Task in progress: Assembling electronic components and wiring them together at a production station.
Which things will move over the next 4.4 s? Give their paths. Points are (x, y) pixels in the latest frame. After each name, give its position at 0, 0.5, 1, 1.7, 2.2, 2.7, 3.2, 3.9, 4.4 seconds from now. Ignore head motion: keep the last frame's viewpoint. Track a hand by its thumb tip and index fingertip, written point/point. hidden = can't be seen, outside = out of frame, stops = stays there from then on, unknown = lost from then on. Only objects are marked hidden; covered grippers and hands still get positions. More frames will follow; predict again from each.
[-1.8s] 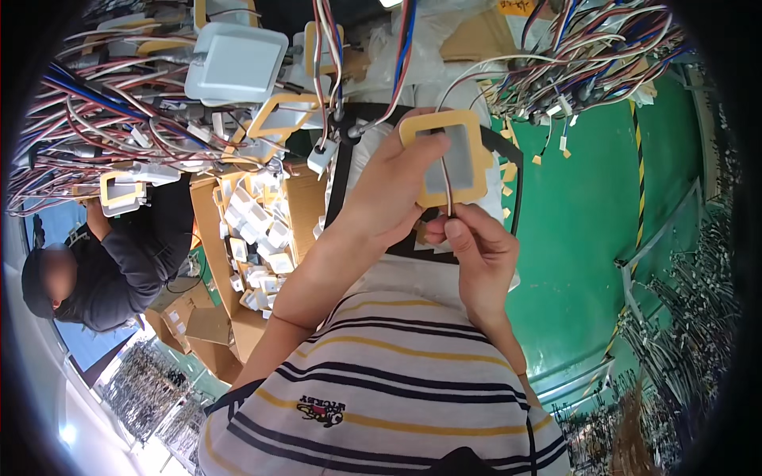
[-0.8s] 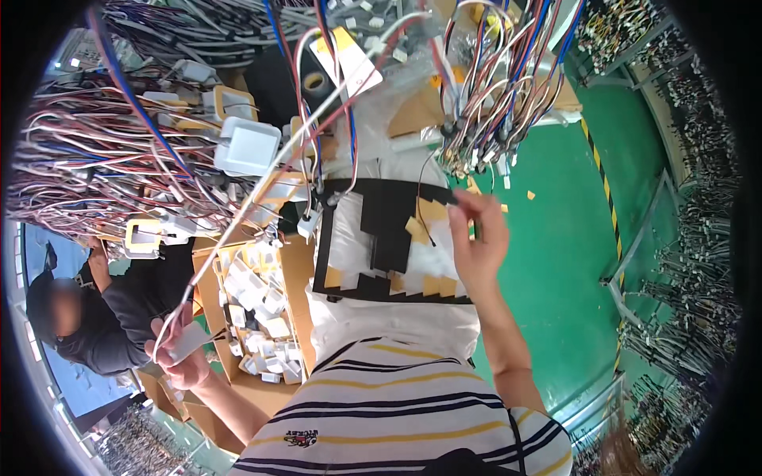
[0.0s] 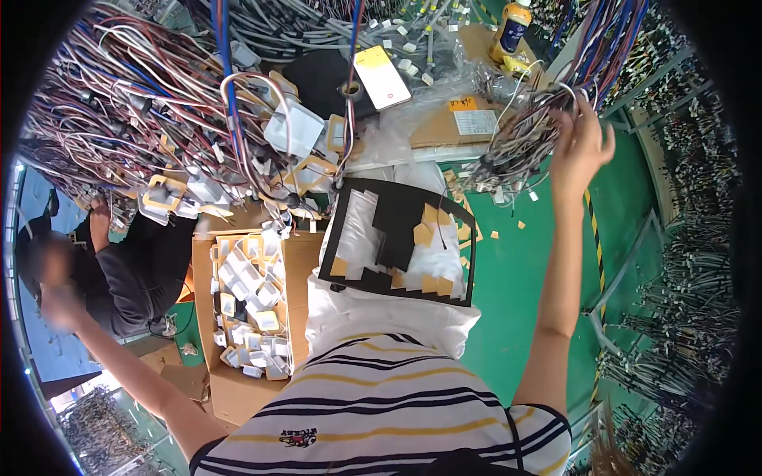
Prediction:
white plastic housing with yellow rim: hidden hidden hidden hidden (338, 253) (367, 243) (377, 262) (374, 263) (381, 262)
multicolored wire harness: hidden (507, 146) (491, 223) (444, 202) (524, 172) (533, 170) (530, 171) (525, 186) (542, 190)
left hand: (47, 287)/(45, 286) (454, 243)/(458, 215) (402, 299)/(406, 288) (269, 337)/(255, 332) (340, 261)/(325, 229) (381, 260)/(367, 218) (387, 280)/(378, 246) (383, 281)/(373, 235) (394, 281)/(387, 239)
right hand: (565, 116)/(568, 105) (519, 189)/(494, 198) (490, 238)/(525, 212) (370, 258)/(359, 253) (408, 243)/(401, 231) (407, 240)/(401, 231) (418, 254)/(410, 246) (411, 263)/(408, 257) (419, 261)/(418, 257)

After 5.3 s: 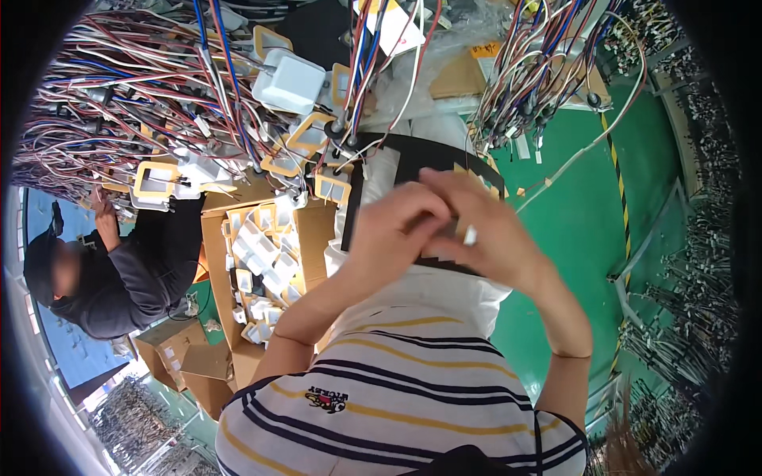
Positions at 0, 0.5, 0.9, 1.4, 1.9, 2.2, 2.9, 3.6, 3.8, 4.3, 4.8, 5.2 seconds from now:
white plastic housing with yellow rim: (469, 231) (528, 192) hidden hidden hidden (514, 166) (533, 174) (531, 173) (533, 166) (543, 160) (552, 156) (558, 152)
multicolored wire harness: (595, 140) (595, 141) (598, 137) (593, 139) (586, 140) (569, 129) (582, 142) (580, 138) (583, 132) (632, 121) (622, 121) (621, 126)
left hand: (427, 214)/(428, 206) (435, 203)/(437, 184) (434, 193)/(438, 192) (441, 188)/(447, 181) (442, 183)/(451, 169) (409, 162)/(481, 191) (423, 171)/(484, 189) (382, 157)/(480, 184) (416, 167)/(481, 183) (399, 169)/(445, 163) (437, 218)/(470, 159) (478, 146)/(476, 138)
right hand: (454, 233)/(452, 169) (461, 208)/(464, 202) (472, 201)/(473, 195) (471, 195)/(469, 190) (475, 197)/(475, 195) (468, 212)/(466, 207) (470, 203)/(472, 203) (472, 203)/(473, 204) (470, 198)/(472, 195) (484, 171)/(488, 162) (492, 160)/(491, 155) (495, 142)/(495, 135)

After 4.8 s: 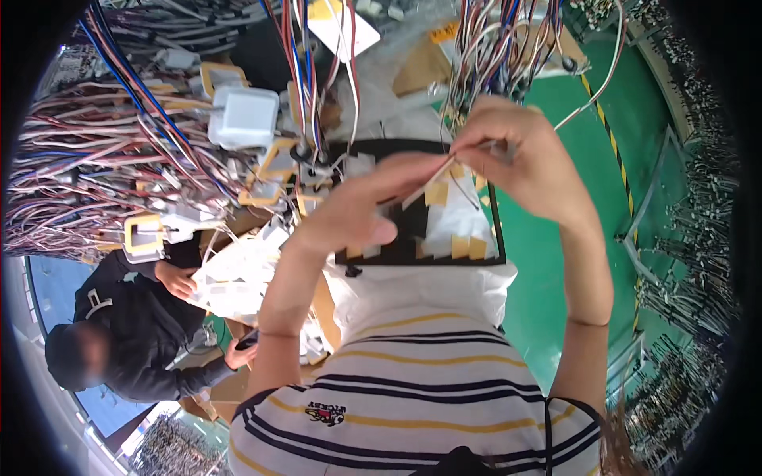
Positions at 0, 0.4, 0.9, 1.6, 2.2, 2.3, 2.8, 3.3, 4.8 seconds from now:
white plastic housing with yellow rim: (532, 137) (539, 131) (470, 114) (477, 120) (506, 146) (500, 141) (491, 140) (474, 119) (471, 157)
multicolored wire harness: (601, 89) (602, 92) (574, 67) (572, 76) (586, 93) (582, 89) (582, 80) (579, 62) (571, 70)
black foam sheet: (411, 218) (411, 218) (411, 218) (411, 218) (411, 218) (411, 218) (424, 202) (417, 201) hidden
small black foam strip: hidden hidden hidden hidden hidden hidden hidden (453, 159) (462, 181)
left hand: (411, 233)/(442, 159) (453, 139)/(450, 131) (404, 130)/(406, 129) (410, 132)/(409, 134) (438, 147)/(438, 147) (444, 149)/(441, 149) (445, 161)/(442, 157) (429, 147)/(430, 152) (447, 194)/(444, 193)
right hand: (466, 156)/(464, 151) (470, 132)/(468, 125) (430, 164)/(435, 157) (435, 195)/(428, 183) (435, 186)/(431, 179) (435, 188)/(427, 179) (453, 172)/(452, 169) (456, 170)/(462, 172) (469, 184)/(485, 149)

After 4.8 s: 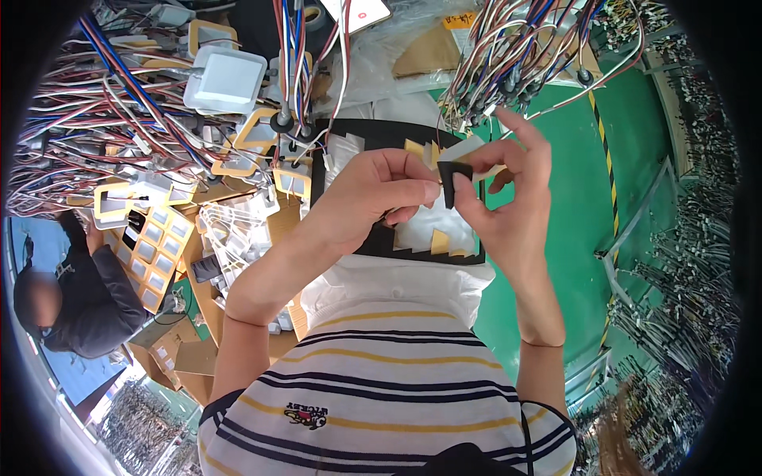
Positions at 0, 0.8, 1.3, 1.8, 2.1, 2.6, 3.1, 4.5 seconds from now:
white plastic housing with yellow rim: (468, 155) (520, 158) (468, 221) (400, 214) (394, 255) (399, 329) (393, 339) (382, 153)
multicolored wire harness: (595, 86) (613, 120) (567, 121) (524, 100) (554, 156) (530, 221) (546, 268) (527, 78)
black foam sheet: hidden (395, 208) (401, 199) (397, 191) stops
small black foam strip: (454, 178) (425, 173) (348, 343) (329, 255) hidden hidden hidden (397, 216)
left hand: (435, 191)/(432, 188) (415, 178)/(409, 176) (344, 168)/(385, 145) (409, 206)/(427, 183) (410, 261)/(420, 240) (404, 331)/(419, 310) (397, 339)/(411, 318) (362, 134)/(386, 107)
right hand: (461, 183)/(485, 149) (433, 198)/(427, 154) (403, 275)/(394, 268) (463, 194)/(459, 188) (502, 160)/(472, 173) (410, 304)/(410, 301) (420, 314)/(419, 307) (393, 221)/(410, 212)

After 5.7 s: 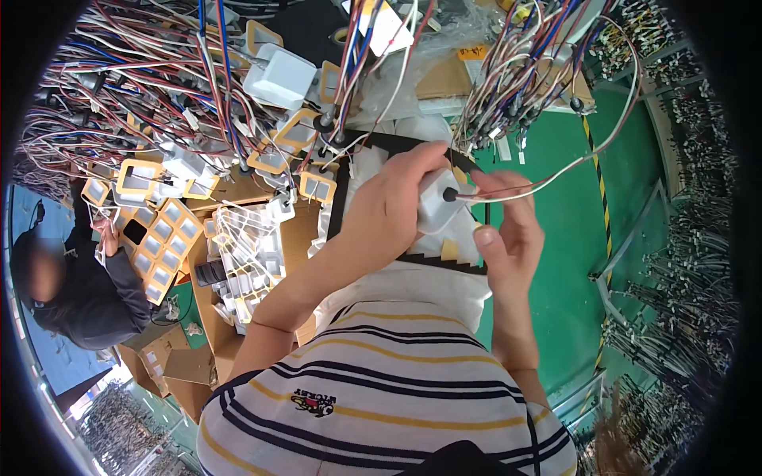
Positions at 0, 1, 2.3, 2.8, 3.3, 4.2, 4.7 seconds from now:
white plastic housing with yellow rim: (438, 200) (53, 299) hidden hidden hidden hidden hidden
multicolored wire harness: (577, 161) (64, 254) hidden hidden hidden hidden hidden
white plastic housing with yellow rim: hidden hidden hidden hidden hidden (237, 306) (389, 230)
multicolored wire harness: hidden hidden (516, 168) (511, 167) (521, 193) (562, 150) (540, 138)
left hand: (435, 199)/(437, 154) (65, 291)/(81, 241) (405, 277)/(409, 262) (307, 311)/(309, 306) (298, 269)/(294, 259) (264, 325)/(215, 277) (410, 260)/(391, 212)
right hand: (471, 225)/(484, 186) (512, 63)/(538, 47) (408, 238)/(398, 205) (412, 232)/(411, 241) (416, 234)/(409, 238) (454, 218)/(451, 207) (432, 227)/(428, 214)

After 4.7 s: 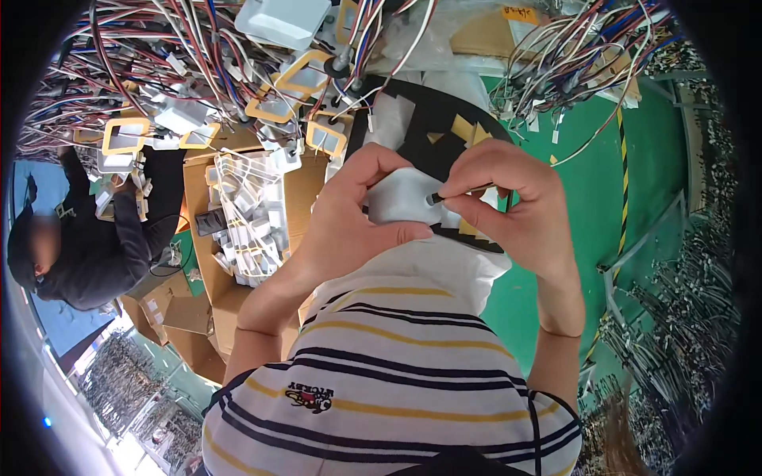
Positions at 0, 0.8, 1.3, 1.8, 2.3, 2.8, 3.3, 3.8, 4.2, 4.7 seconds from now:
white plastic housing with yellow rim: (405, 198) (422, 194) (427, 198) (440, 183) (551, 168) (554, 165) hidden hidden hidden (559, 150)
multicolored wire harness: (601, 129) (609, 131) (603, 140) (612, 157) (601, 127) (598, 146) (596, 130) (604, 134) (599, 143) (600, 136)
left hand: (425, 236)/(409, 176) (435, 210)/(423, 175) (434, 218)/(422, 182) (422, 202)/(436, 190) (459, 188)/(477, 177) (462, 172)/(466, 170) (459, 166)/(469, 165) (406, 113)/(505, 158) (390, 116)/(491, 158) (421, 122)/(488, 155)
right hand: (457, 203)/(454, 189) (458, 184)/(463, 172) (456, 193)/(465, 190) (459, 190)/(465, 161) (487, 193)/(492, 175) (493, 186)/(493, 182) (493, 183)/(493, 181) (484, 190)/(491, 189) (484, 184)/(489, 184) (490, 177)/(494, 177)

